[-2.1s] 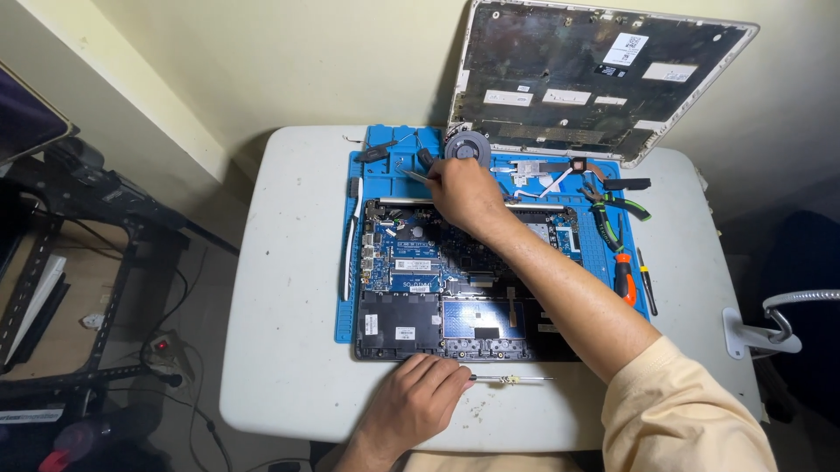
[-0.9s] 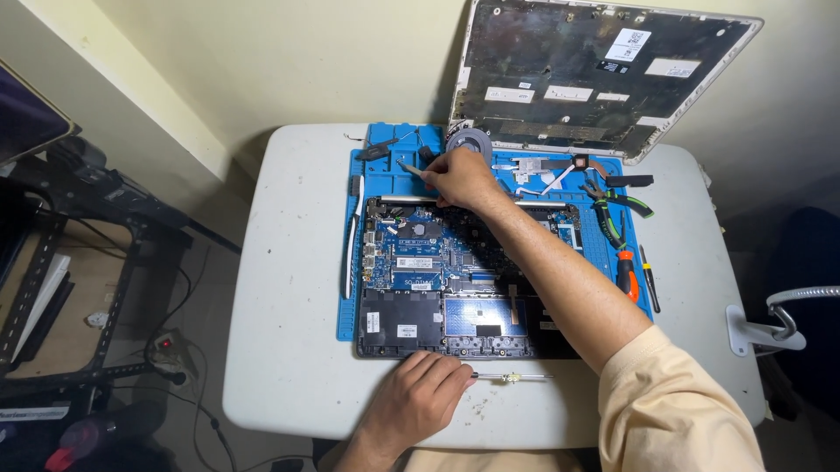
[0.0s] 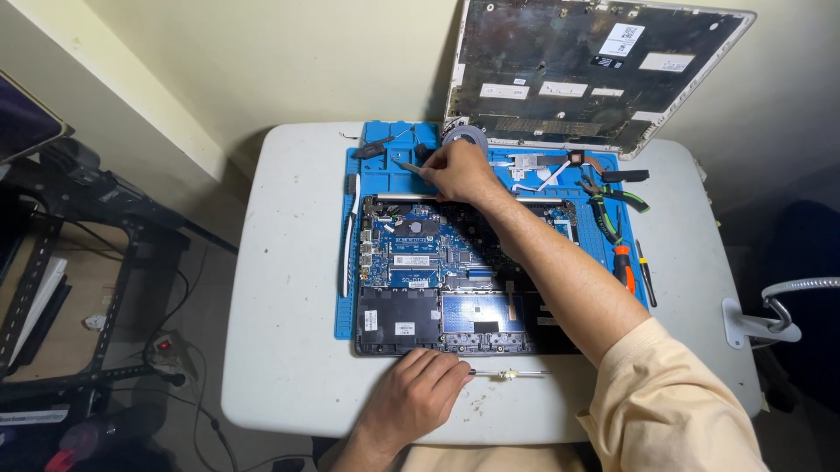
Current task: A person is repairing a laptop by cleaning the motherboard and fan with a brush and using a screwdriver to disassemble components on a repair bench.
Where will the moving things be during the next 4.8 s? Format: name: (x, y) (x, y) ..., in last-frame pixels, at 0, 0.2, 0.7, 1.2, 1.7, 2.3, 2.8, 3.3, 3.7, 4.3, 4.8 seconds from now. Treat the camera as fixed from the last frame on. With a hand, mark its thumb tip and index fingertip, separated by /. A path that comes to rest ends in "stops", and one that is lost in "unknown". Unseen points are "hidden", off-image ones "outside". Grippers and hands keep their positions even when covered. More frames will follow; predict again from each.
metal tweezers: (420, 170) (427, 168) (593, 207) (616, 227) (618, 231) (616, 231) (613, 231) stops
thin black-handled screwdriver with taped shaft: (480, 374) (481, 373) (490, 377) (490, 374) (491, 375) (487, 351) (497, 292) (548, 182) (570, 171) (573, 173) (607, 177)
left hand: (469, 374)/(464, 373) (469, 376)/(464, 373) (476, 379)/(473, 370) (475, 379)/(472, 371) (478, 380)/(474, 369) (467, 353)/(464, 340) (478, 296)/(481, 288) (532, 179)/(539, 178) (567, 173)/(569, 171) (569, 174)/(566, 172) (608, 172)/(599, 174)
right hand: (419, 172)/(420, 175) (429, 171)/(429, 170) (606, 217)/(596, 204) (618, 226)/(606, 222) (620, 231)/(608, 223) (619, 234)/(608, 222) (617, 237)/(605, 222) (613, 236)/(603, 226) stops

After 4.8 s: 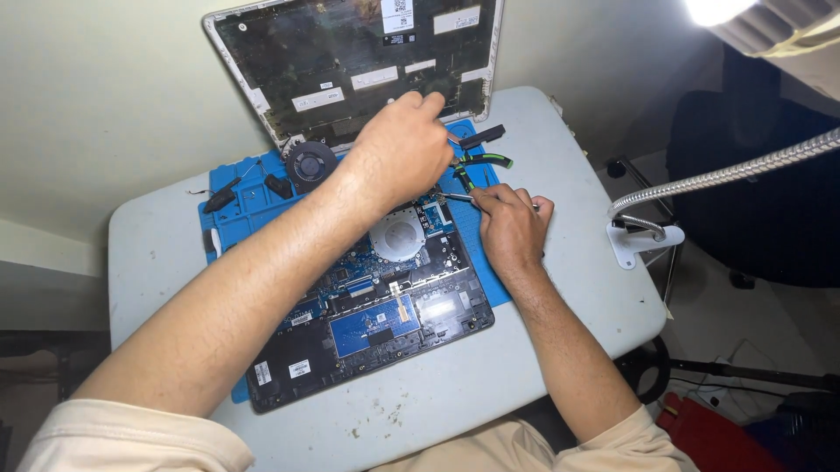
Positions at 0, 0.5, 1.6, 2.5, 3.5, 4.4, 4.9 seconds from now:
metal tweezers: (478, 199) (485, 197) (478, 197) (479, 198) (480, 198) (481, 199) (495, 186)
thin black-handled screwdriver with taped shaft: (430, 157) hidden (433, 159) (438, 165) (439, 164) (441, 161) (336, 215)
left hand: (430, 152)/(423, 157) (434, 148)/(428, 156) (438, 154)/(433, 133) (440, 149)/(446, 137) (446, 143)/(458, 140) (451, 147)/(455, 136) (405, 150)/(360, 159)
right hand: (485, 204)/(471, 199) (488, 200)/(482, 194) (479, 201)/(476, 192) (478, 202)/(476, 192) (480, 202)/(477, 193) (482, 203)/(479, 193) (505, 194)/(500, 189)

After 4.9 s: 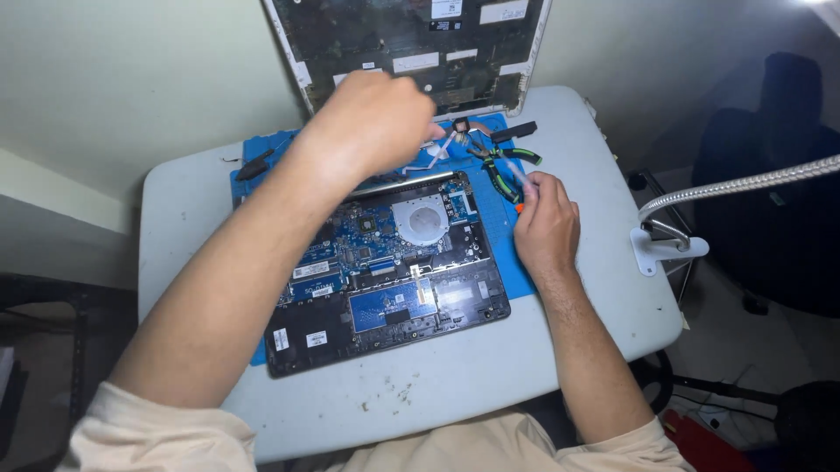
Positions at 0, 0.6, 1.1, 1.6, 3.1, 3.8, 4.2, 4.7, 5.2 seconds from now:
metal tweezers: (524, 180) (497, 200) (490, 198) (511, 194) (522, 195) (483, 209) (503, 202) (497, 209) (489, 200)
thin black-handled screwdriver with taped shaft: (364, 194) (213, 254) (239, 235) (197, 250) (169, 279) (199, 260) (188, 264) (196, 262) (204, 253)
laptop with exposed motherboard: (381, 267) (375, 266) (377, 266) (378, 264) (367, 257) (379, 264) (384, 273) stops
left hand: (442, 133)/(397, 138) (248, 287)/(241, 287) (279, 263)/(254, 271) (268, 267)/(244, 276) (227, 281)/(219, 293) (269, 272)/(247, 287) (256, 276)/(239, 298) (261, 275)/(242, 297) (271, 273)/(245, 291)
right hand: (533, 188)/(527, 183) (472, 214)/(489, 212) (460, 222)/(484, 225) (471, 211)/(497, 210) (476, 213)/(509, 216) (447, 233)/(475, 218) (466, 220)/(489, 224) (459, 222)/(483, 222) (451, 223)/(481, 225)

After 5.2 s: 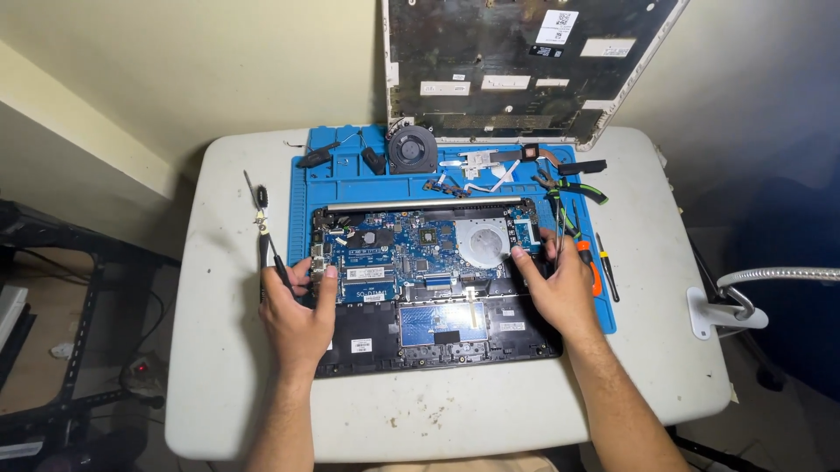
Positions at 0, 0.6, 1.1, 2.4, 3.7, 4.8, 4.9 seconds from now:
metal tweezers: (559, 233) (447, 215) (365, 153) (356, 140) (567, 239) stops
thin black-handled screwdriver with taped shaft: (268, 237) (290, 245) (298, 241) (307, 238) (302, 242) (470, 186) (480, 179)
left hand: (329, 268)/(299, 281) (321, 266)/(304, 271) (328, 267)/(306, 278) (332, 266)/(309, 279) (332, 267)/(305, 280) (468, 186)/(468, 181) (478, 177)/(472, 178)
right hand: (515, 249)/(543, 257) (445, 217)/(445, 214) (378, 155)/(377, 159) (371, 149)/(361, 145) (555, 227)/(553, 225) stops

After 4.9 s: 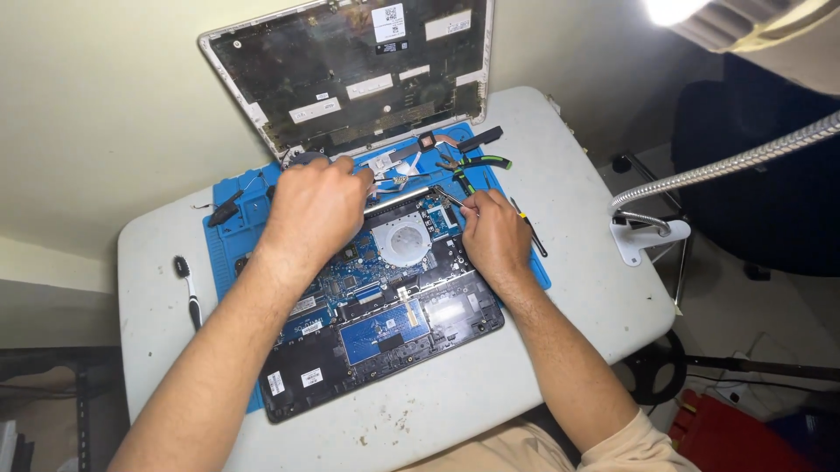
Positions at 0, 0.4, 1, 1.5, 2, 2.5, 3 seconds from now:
thin black-handled screwdriver with taped shaft: (365, 189) (385, 178) (396, 169) (427, 166) stops
left hand: (360, 188)/(358, 190) (387, 176)/(379, 179) (391, 163)/(384, 168) (431, 136)/(420, 145) (439, 122)/(439, 131) stops

